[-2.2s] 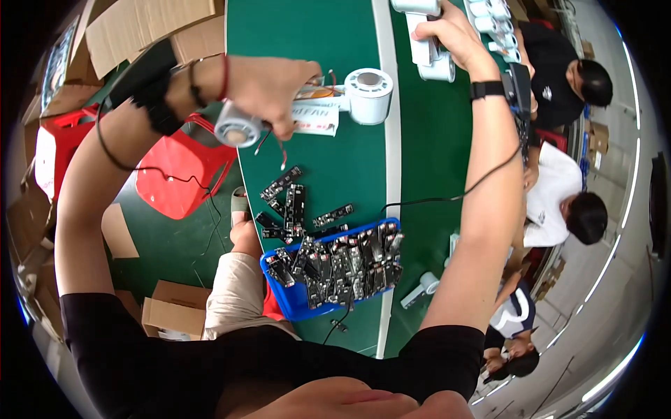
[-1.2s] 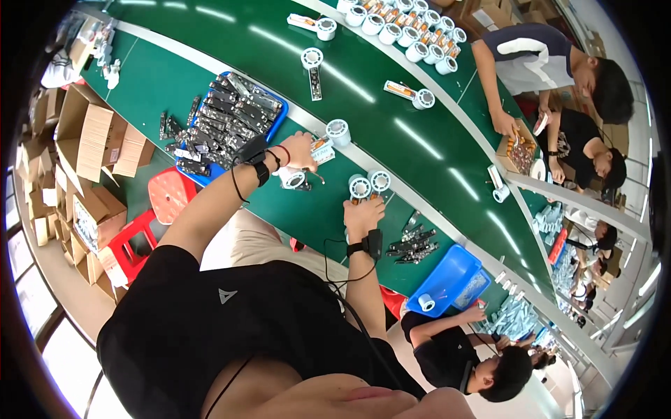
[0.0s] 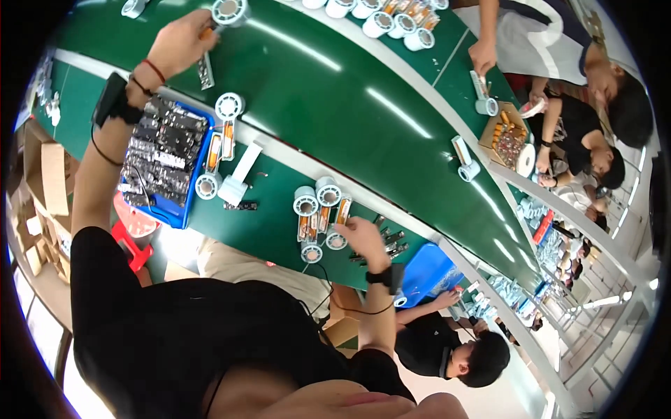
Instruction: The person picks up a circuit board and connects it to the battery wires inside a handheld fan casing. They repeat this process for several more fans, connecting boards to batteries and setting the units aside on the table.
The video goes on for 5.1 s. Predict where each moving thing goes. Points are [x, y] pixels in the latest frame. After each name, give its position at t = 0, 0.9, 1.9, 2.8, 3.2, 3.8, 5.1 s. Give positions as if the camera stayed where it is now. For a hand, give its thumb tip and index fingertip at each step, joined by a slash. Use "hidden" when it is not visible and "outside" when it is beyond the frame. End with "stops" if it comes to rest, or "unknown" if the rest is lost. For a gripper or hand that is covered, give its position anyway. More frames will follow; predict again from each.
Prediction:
pale blue fan casing with battery: [229, 124] [229, 124] hidden hidden [349, 224] [343, 231] [343, 231]
pale blue fan casing with battery: [340, 223] [346, 221] [350, 240] [345, 252] stops
pale blue fan casing with battery: [217, 23] [277, 185] stops
narrow black circuit board: hidden hidden hidden [341, 252] [353, 261] [355, 275] [328, 249]
left hand: [212, 35]/[209, 23] [324, 256]/[330, 244] [338, 248]/[345, 240] [163, 62]/[165, 35] [338, 210]/[345, 186] [339, 281]/[352, 272] [325, 253]/[336, 245]
right hand: [348, 222]/[359, 218] [342, 238]/[348, 203] [396, 189]/[405, 182] [356, 254]/[360, 251] [366, 257]/[370, 255] [356, 273]/[361, 270] [338, 249]/[338, 248]

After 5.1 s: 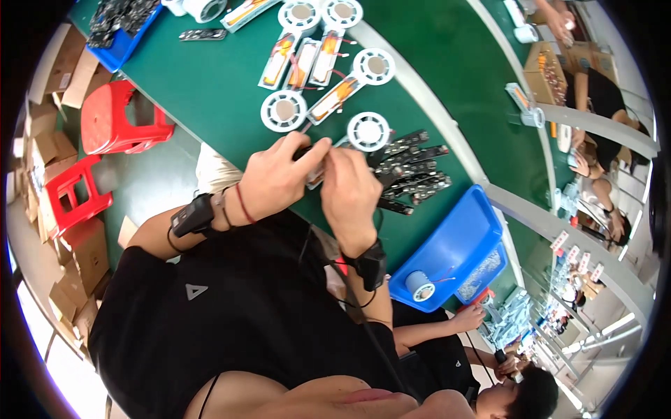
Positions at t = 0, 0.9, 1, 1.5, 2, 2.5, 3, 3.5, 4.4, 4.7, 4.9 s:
narrow black circuit board: [310, 153] [309, 153] [309, 154] [311, 150] [313, 148] [306, 149] [316, 154] [323, 161] [316, 166] [326, 161] [324, 159]
left hand: [304, 165]/[326, 142] [297, 163]/[313, 151] [302, 156]/[318, 142] [310, 158]/[323, 142] [313, 151]/[327, 139] [309, 157]/[320, 138] [319, 161]/[332, 138] [327, 166]/[343, 146] [323, 173]/[339, 153] [328, 175]/[342, 157] [327, 174]/[343, 159]
right hand: [328, 157]/[329, 149] [320, 160]/[325, 148] [328, 159]/[332, 150] [328, 177]/[324, 167] [330, 173]/[328, 166] [328, 174]/[325, 167] [344, 151]/[344, 141] [347, 159]/[349, 150] [343, 165]/[342, 162] [342, 167]/[347, 162] [341, 170]/[349, 164]

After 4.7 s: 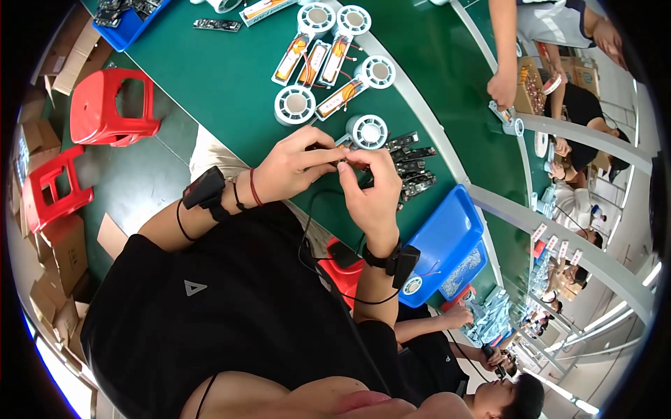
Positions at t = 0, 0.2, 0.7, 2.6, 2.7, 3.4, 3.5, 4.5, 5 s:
narrow black circuit board: [328, 154] [325, 153] [317, 163] [333, 158] [333, 159] [323, 148] [322, 148] [331, 155] [350, 169]
left hand: [327, 168]/[344, 151] [327, 168]/[345, 153] [319, 172]/[332, 150] [323, 162]/[354, 158] [323, 163]/[354, 159] [329, 161]/[344, 143] [328, 160]/[344, 142] [338, 164]/[338, 147] [341, 162]/[339, 154]
right hand: [343, 161]/[349, 155] [340, 164]/[348, 158] [355, 160]/[356, 154] [348, 163]/[368, 160] [347, 164]/[367, 161] [349, 162]/[351, 148] [348, 161]/[350, 147] [351, 162]/[351, 149] [356, 160]/[359, 150]

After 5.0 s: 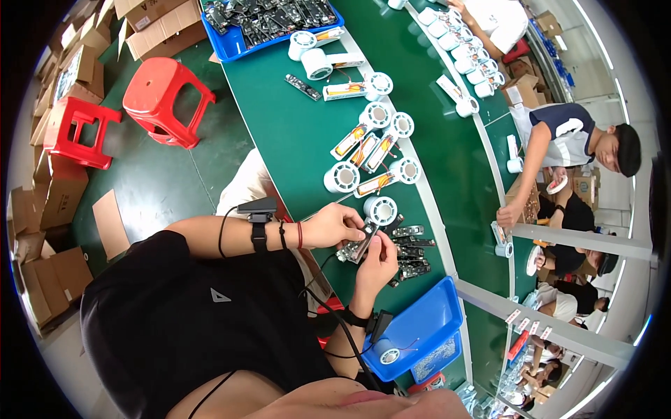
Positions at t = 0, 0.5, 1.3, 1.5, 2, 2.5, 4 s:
pale blue fan casing with battery: [370, 227] [371, 226] [376, 226] [376, 229] [372, 225] [376, 216] [461, 187]
narrow black circuit board: [366, 243] [363, 240] [371, 237] [370, 243] [367, 235] [371, 228] [455, 195]
left hand: [361, 235]/[360, 229] [366, 237]/[358, 231] [362, 253]/[355, 240] [357, 265]/[352, 246] [347, 260]/[344, 245] [349, 253]/[367, 224] [367, 216]/[369, 210]
right hand: [373, 237]/[377, 230] [376, 234]/[380, 230] [377, 233]/[380, 229] [381, 234]/[385, 230] [358, 241]/[364, 247] [366, 231]/[373, 234] [401, 216]/[418, 213]

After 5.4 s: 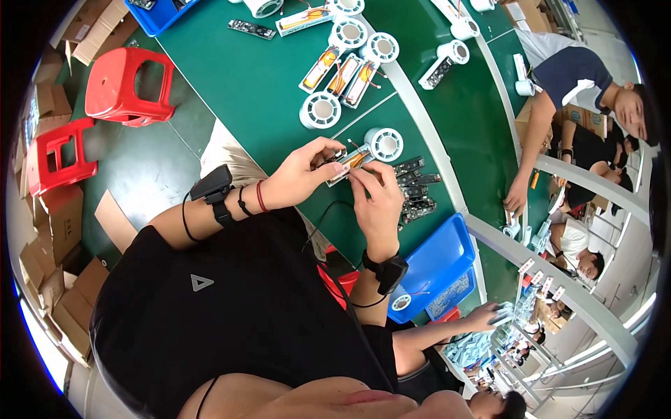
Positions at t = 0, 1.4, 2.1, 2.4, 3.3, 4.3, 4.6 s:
left hand: [338, 168]/[344, 150] [342, 172]/[347, 157] [341, 170]/[345, 153] [338, 176]/[343, 160] [338, 174]/[352, 156] [337, 178]/[356, 160] [337, 179]/[355, 160]
right hand: [356, 178]/[355, 168] [351, 168]/[355, 163] [350, 164]/[356, 161] [348, 168]/[351, 159] [355, 174]/[360, 171] stops

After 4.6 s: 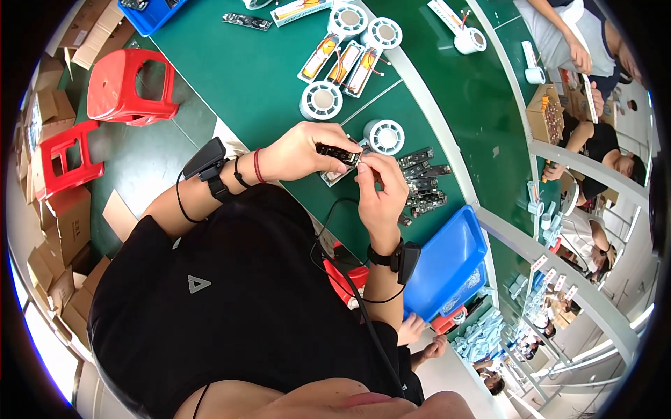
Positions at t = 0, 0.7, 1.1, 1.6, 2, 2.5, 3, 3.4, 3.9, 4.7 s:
narrow black circuit board: [338, 154] [330, 160] [324, 156] [320, 159] [324, 159] [328, 157] [333, 151] [332, 157] [341, 158] [344, 154]
left hand: [340, 171]/[359, 151] [327, 170]/[343, 156] [329, 167]/[343, 145] [325, 174]/[340, 152] [330, 172]/[346, 150] [333, 173]/[351, 152] [338, 164]/[350, 150] [333, 167]/[344, 160] [344, 169]/[358, 154] [351, 165]/[354, 150]
right hand: [359, 165]/[362, 157] [363, 151]/[363, 141] [351, 159]/[344, 155] [349, 162]/[352, 153] [352, 162]/[355, 153] [353, 162]/[357, 156] [355, 161]/[357, 153] [354, 164]/[353, 152] [355, 168]/[357, 156] [361, 162]/[365, 155]

